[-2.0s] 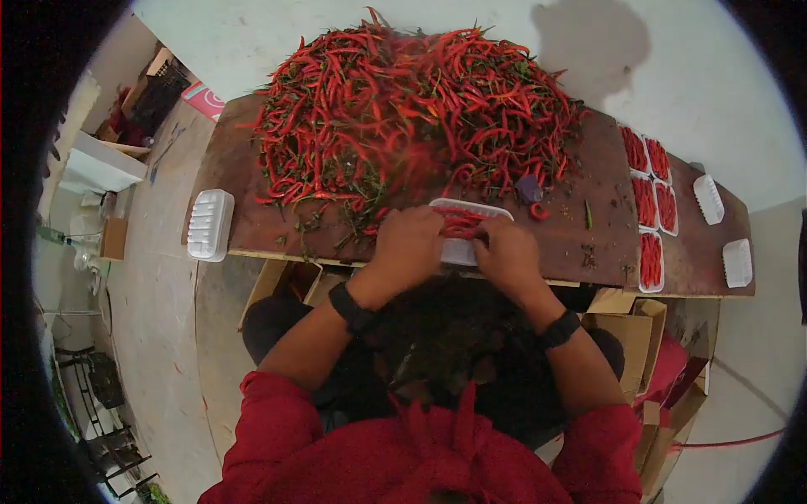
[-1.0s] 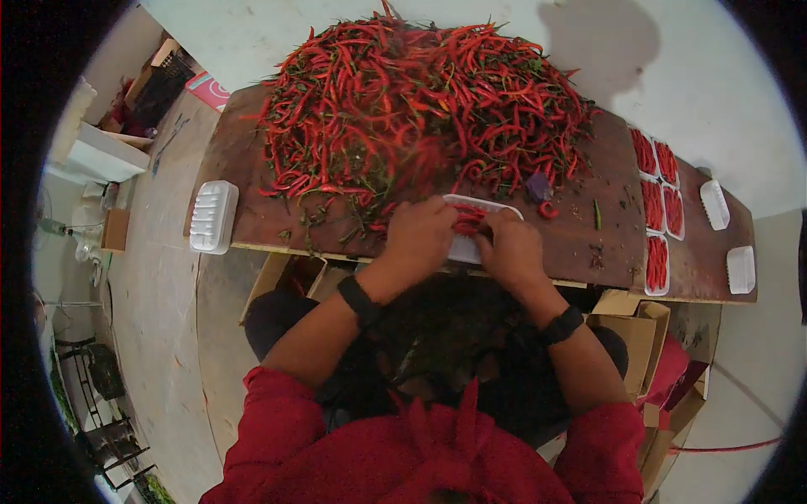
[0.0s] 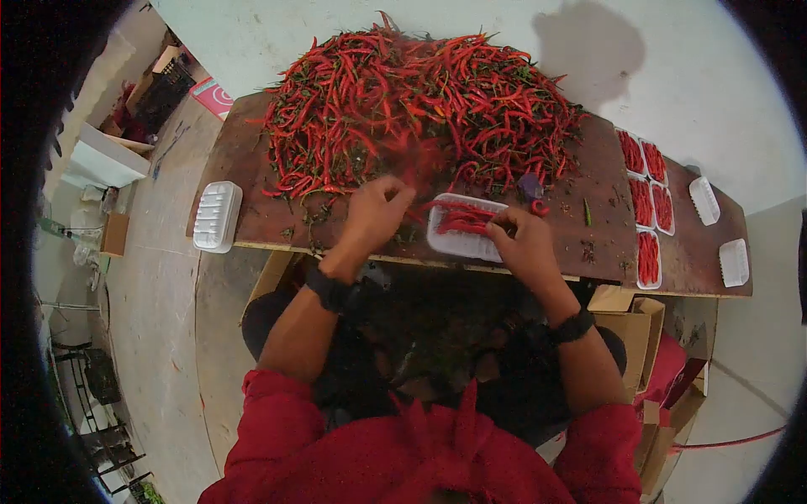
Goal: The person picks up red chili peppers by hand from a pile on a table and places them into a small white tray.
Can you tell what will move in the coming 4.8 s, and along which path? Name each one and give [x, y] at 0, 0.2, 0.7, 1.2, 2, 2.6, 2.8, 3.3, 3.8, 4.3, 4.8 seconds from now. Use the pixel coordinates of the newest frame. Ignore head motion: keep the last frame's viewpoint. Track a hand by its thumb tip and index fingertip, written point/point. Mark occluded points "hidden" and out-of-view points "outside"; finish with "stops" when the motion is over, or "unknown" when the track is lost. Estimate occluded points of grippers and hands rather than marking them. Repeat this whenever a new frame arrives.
red chili pepper: [411, 204] [449, 223] [465, 233] [473, 232] [465, 227] [478, 227] [480, 227] [482, 231] [481, 231] [479, 231] [470, 230]
left hand: [409, 194]/[402, 194] [437, 226]/[431, 220] [458, 260]/[454, 250] [471, 284]/[461, 289] [446, 235]/[444, 223] [464, 236]/[464, 231] [467, 236]/[466, 232] [467, 238]/[464, 234] [464, 234]/[467, 221] [464, 232]/[464, 223] [432, 204]/[429, 193]
right hand: [490, 226]/[496, 220] [476, 232]/[479, 228] [465, 242]/[469, 237] [471, 244]/[474, 237] [491, 245]/[487, 235] [491, 242]/[492, 237] [494, 240]/[495, 234] [495, 245]/[500, 237] stops

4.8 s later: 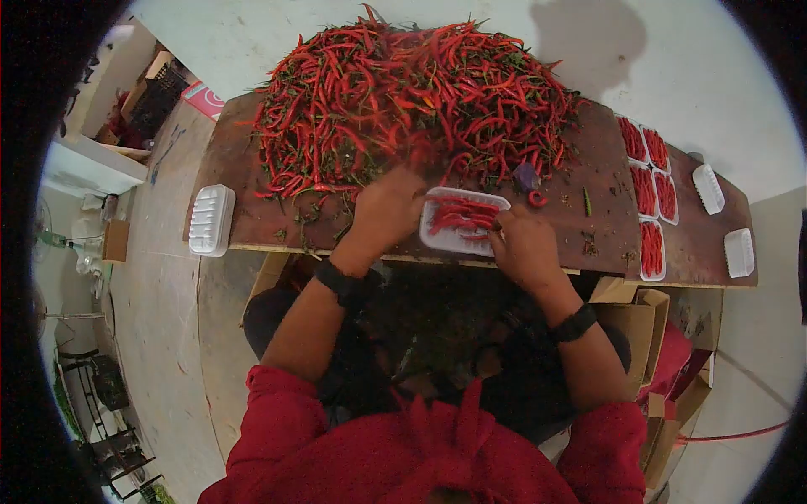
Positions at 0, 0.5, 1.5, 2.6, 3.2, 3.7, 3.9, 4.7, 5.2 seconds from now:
red chili pepper: hidden [443, 220] [460, 261] [458, 256] [463, 233] [467, 230] [468, 228] [470, 223] [468, 220]
left hand: [423, 199]/[420, 188] [441, 216]/[435, 207] [445, 273]/[444, 260] [448, 266]/[447, 249] [437, 233]/[436, 221] [447, 233]/[446, 231] [450, 231]/[448, 229] [450, 223]/[451, 218] [450, 223]/[452, 219]
right hand: [495, 236]/[500, 227] [477, 232]/[479, 219] [472, 270]/[466, 265] [470, 263]/[470, 255] [491, 248]/[489, 232] [483, 238]/[484, 229] [486, 235]/[488, 227] [489, 229]/[491, 217] [477, 231]/[478, 216]

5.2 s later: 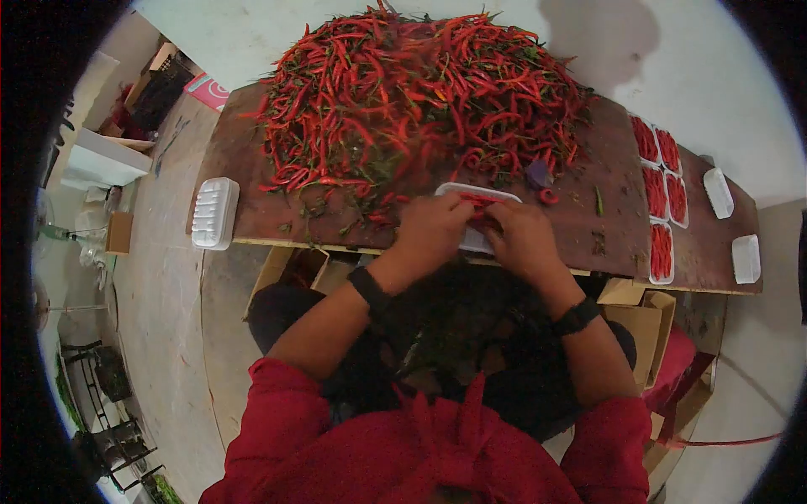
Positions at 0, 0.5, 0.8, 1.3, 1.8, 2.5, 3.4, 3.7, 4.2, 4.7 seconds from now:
red chili pepper: hidden hidden hidden [404, 201] [474, 237] [482, 228] [483, 227] [482, 227] [470, 226] [470, 226]
left hand: [460, 221]/[462, 216] [442, 207]/[446, 198] [400, 200]/[401, 185] [403, 203]/[398, 183] [466, 251]/[469, 237] [461, 223]/[461, 212] [466, 227]/[463, 219] [465, 229]/[464, 219] [386, 200]/[384, 187] [370, 220]/[377, 201]
right hand: [488, 229]/[489, 214] [494, 231]/[497, 214] [500, 233]/[503, 216] [469, 236]/[468, 220] [473, 255]/[467, 243] [508, 238]/[511, 229] [500, 236]/[508, 227] [500, 237]/[508, 225] [498, 236]/[504, 227] [493, 244]/[498, 233]

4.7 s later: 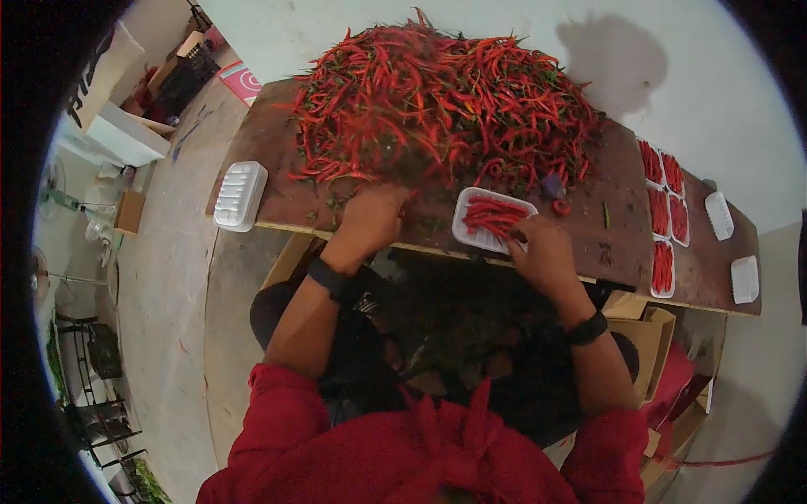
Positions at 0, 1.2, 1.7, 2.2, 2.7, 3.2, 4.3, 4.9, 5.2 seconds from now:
red chili pepper: [406, 209] [508, 243] [498, 244] [502, 240] [522, 253] [526, 258] hidden hidden hidden
left hand: [397, 214]/[405, 197] [413, 203]/[408, 196] [470, 252]/[467, 229] [418, 202]/[414, 185] [423, 262]/[434, 248] [430, 272]/[429, 264] [412, 200]/[406, 196] [410, 198]/[406, 189] [406, 196]/[402, 189]
right hand: [511, 244]/[515, 234] [513, 209]/[491, 228] [481, 251]/[476, 244] [509, 229]/[498, 233] [524, 219]/[512, 234] [532, 223]/[514, 237] [544, 237]/[535, 226] [531, 219]/[526, 211] [533, 217]/[528, 212]

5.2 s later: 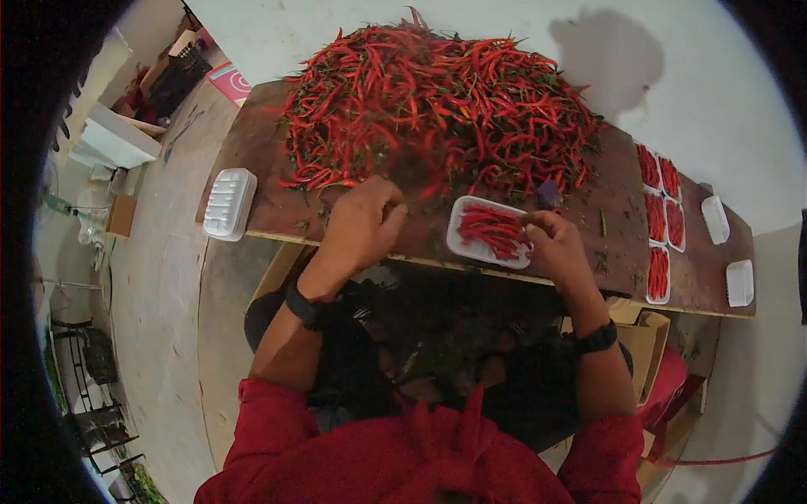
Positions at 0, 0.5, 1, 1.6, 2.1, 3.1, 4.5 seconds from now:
red chili pepper: hidden [446, 249] [448, 284] [457, 295] [477, 270] [491, 237] [493, 236]
left hand: [399, 209]/[395, 202] [412, 254]/[407, 252] [432, 292]/[434, 278] [423, 282]/[419, 277] [464, 291]/[468, 275] [466, 242]/[470, 223] [479, 236]/[475, 231]
right hand: [529, 227]/[524, 222] [459, 260]/[455, 242] [464, 292]/[458, 282] [472, 304]/[471, 294] [477, 282]/[476, 266] [518, 250]/[522, 239] [508, 246]/[512, 236]

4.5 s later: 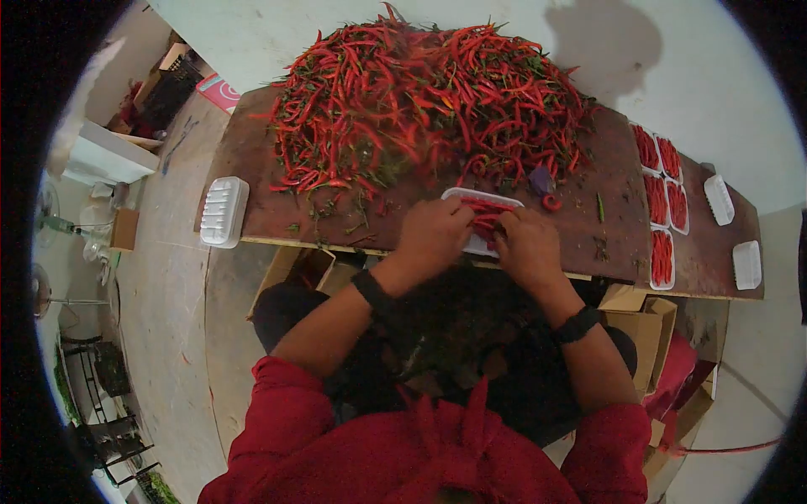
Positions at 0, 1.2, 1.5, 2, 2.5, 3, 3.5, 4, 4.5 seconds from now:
red chili pepper: hidden [461, 224] [465, 242] [457, 254] [469, 256] [482, 235] stops
left hand: [469, 228]/[463, 223] [437, 247]/[437, 232] [439, 260]/[443, 248] [437, 254]/[440, 241] [453, 263]/[455, 246] [455, 238]/[456, 224] [475, 235]/[468, 225] [475, 239]/[474, 229] [469, 229]/[470, 217]
right hand: [498, 237]/[502, 226] [486, 240]/[478, 210] [483, 247]/[480, 223] [475, 265]/[478, 255] [484, 265]/[487, 254] [511, 231]/[512, 219] [489, 253]/[491, 231] [503, 252]/[501, 239] [510, 247]/[510, 236]

